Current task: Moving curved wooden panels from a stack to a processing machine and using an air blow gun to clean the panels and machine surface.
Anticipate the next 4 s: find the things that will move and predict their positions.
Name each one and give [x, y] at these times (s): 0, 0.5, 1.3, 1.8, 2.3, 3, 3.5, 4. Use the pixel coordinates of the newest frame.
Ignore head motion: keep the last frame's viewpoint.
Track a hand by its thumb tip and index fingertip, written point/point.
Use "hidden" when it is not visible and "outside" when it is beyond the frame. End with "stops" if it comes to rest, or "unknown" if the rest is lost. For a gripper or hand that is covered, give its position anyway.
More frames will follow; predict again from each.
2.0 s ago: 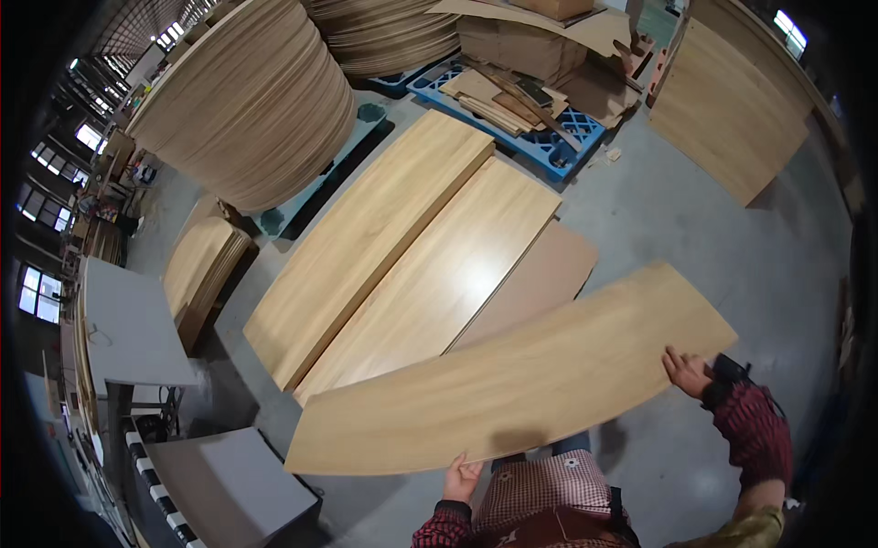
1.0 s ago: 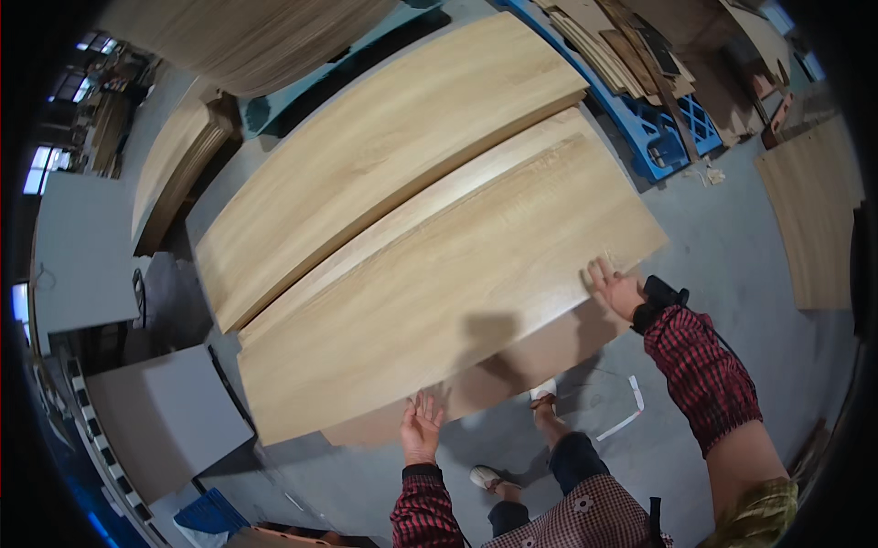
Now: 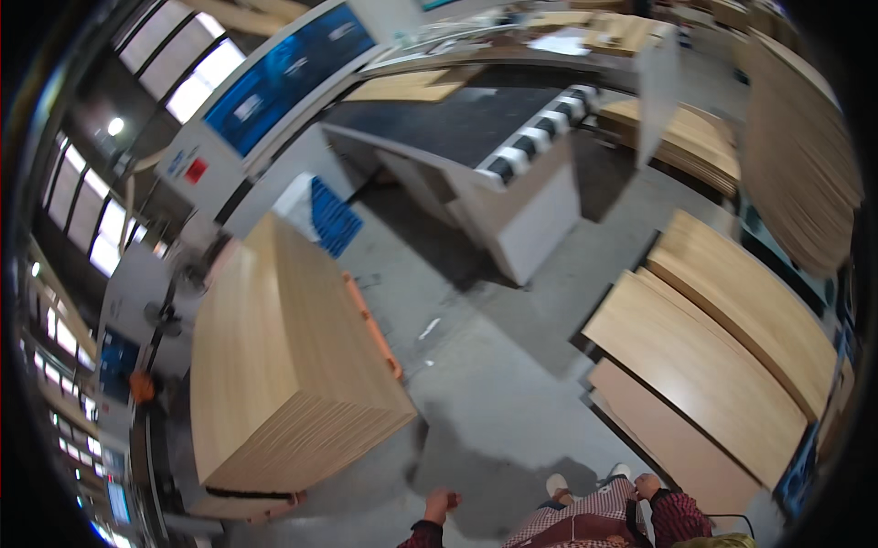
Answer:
long light wood panel: [405, 88] [405, 88] [405, 88] [405, 88] [410, 88] [380, 110] [387, 144] [395, 166]
left hand: [455, 497]/[456, 494] [456, 436]/[462, 436] [333, 307]/[339, 309] [324, 237]/[330, 239] [322, 184]/[327, 186] [350, 146]/[356, 150] [353, 151]/[362, 153] [344, 154]/[355, 154]
right hand: [633, 483]/[632, 487] [555, 378]/[556, 381] [363, 266]/[370, 275] [353, 132]/[354, 130] [404, 113]/[409, 104] [370, 145]/[380, 144] [403, 128]/[410, 122] [430, 152]/[436, 159]

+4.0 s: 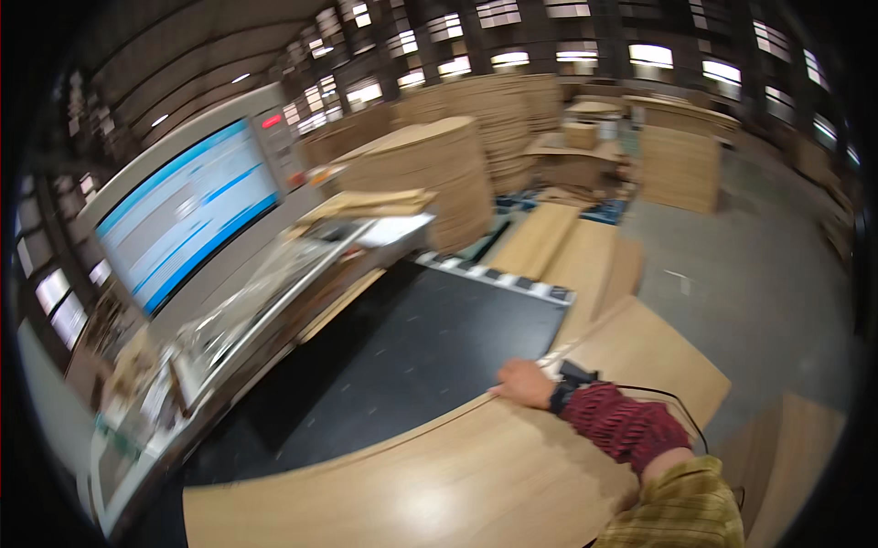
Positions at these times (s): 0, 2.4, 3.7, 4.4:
long light wood panel: [480, 479] [747, 514] [779, 473] hidden
left hand: outside outside [533, 491]/[545, 485] [223, 418]/[240, 411]

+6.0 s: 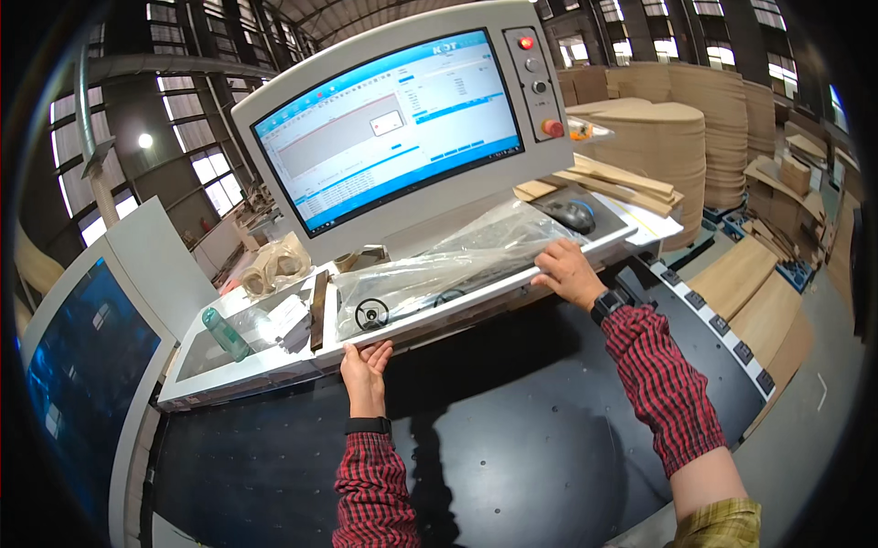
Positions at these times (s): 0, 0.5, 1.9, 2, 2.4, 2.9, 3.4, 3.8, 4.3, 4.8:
long light wood panel: [768, 315] [768, 315] [768, 315] [768, 315] [768, 315] [768, 315] [733, 364] [736, 350] [761, 323] [797, 268]
control console with monitor and keyboard tray: [398, 141] [396, 143] [410, 121] stops
left hand: [343, 342]/[365, 340] [359, 348]/[387, 349] [768, 485]/[769, 494] [769, 480]/[769, 488] [762, 438]/[763, 445] [728, 461]/[734, 463] [733, 452]/[734, 458] [712, 465]/[711, 471] [715, 443]/[703, 455] [758, 381]/[753, 385]
right hand: [535, 281]/[544, 267] [537, 290]/[545, 271] [736, 520]/[731, 519] [735, 518]/[730, 516] [773, 460]/[770, 465] [731, 444]/[732, 449] [725, 434]/[715, 446] [728, 419]/[718, 427] [747, 416]/[738, 426] [775, 382]/[762, 401]

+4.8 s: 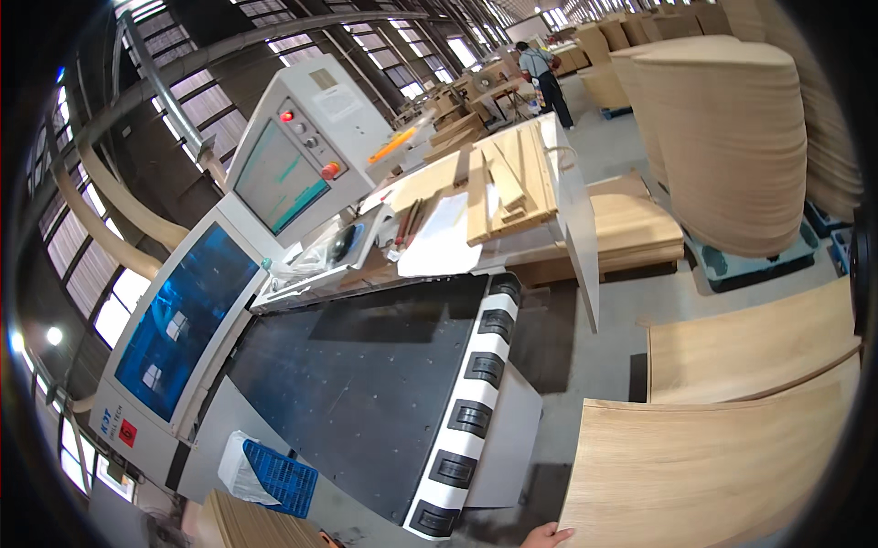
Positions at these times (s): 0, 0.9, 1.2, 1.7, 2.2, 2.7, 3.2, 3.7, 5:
long light wood panel: [741, 473] [598, 463] [543, 449] [455, 453] [379, 435] [336, 396] [320, 373] [309, 363] [295, 342]
left hand: [573, 532]/[576, 528] [374, 479]/[376, 483] [318, 466]/[321, 474] [273, 445]/[279, 448] [315, 467]/[309, 451] [303, 438]/[302, 426] [285, 406]/[284, 395] [274, 397]/[276, 386] [266, 366]/[268, 356]
right hand: outside [720, 527]/[708, 524] [720, 521]/[707, 518] outside [377, 525]/[385, 521] [335, 475]/[333, 451] [316, 435]/[314, 416] [299, 416]/[298, 400] [281, 385]/[280, 371]

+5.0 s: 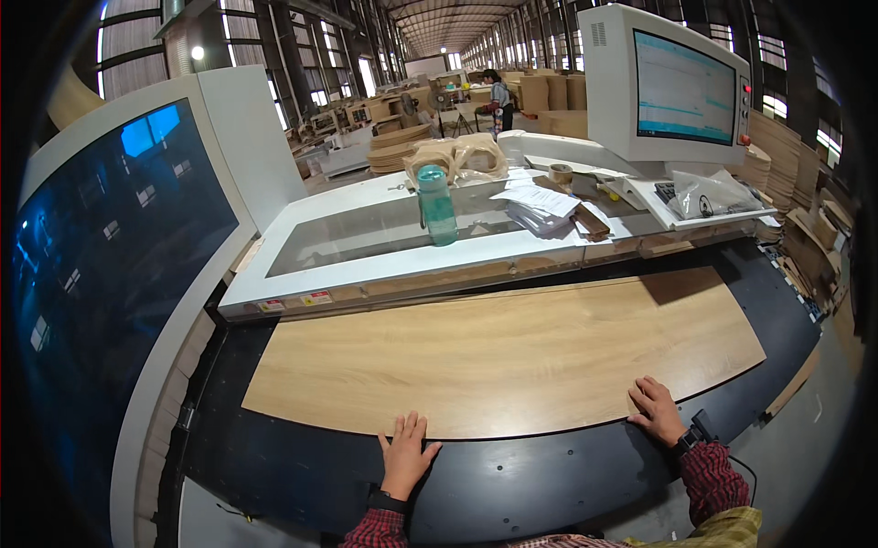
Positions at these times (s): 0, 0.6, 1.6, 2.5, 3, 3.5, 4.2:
long light wood panel: [514, 359] [438, 364] [358, 357] [350, 366] [360, 360] [357, 362] [364, 360]
left hand: [440, 444]/[422, 420] [408, 433]/[382, 408] [339, 424]/[320, 399] [387, 419]/[369, 395] unknown
right hand: [632, 421]/[636, 392] [597, 415]/[594, 386] [511, 414]/[503, 384] [527, 416]/[523, 395] [527, 406]/[528, 384] stops

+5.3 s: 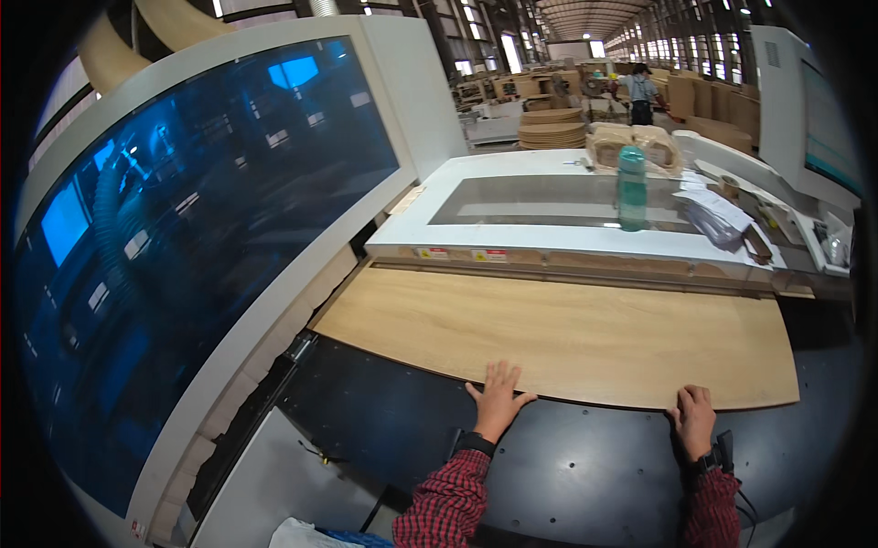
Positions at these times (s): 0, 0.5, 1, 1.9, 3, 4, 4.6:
long light wood panel: [556, 338] [643, 367] stops
left hand: [535, 399]/[520, 370] [711, 527]/[714, 520] unknown
right hand: [675, 412]/[684, 394] outside unknown

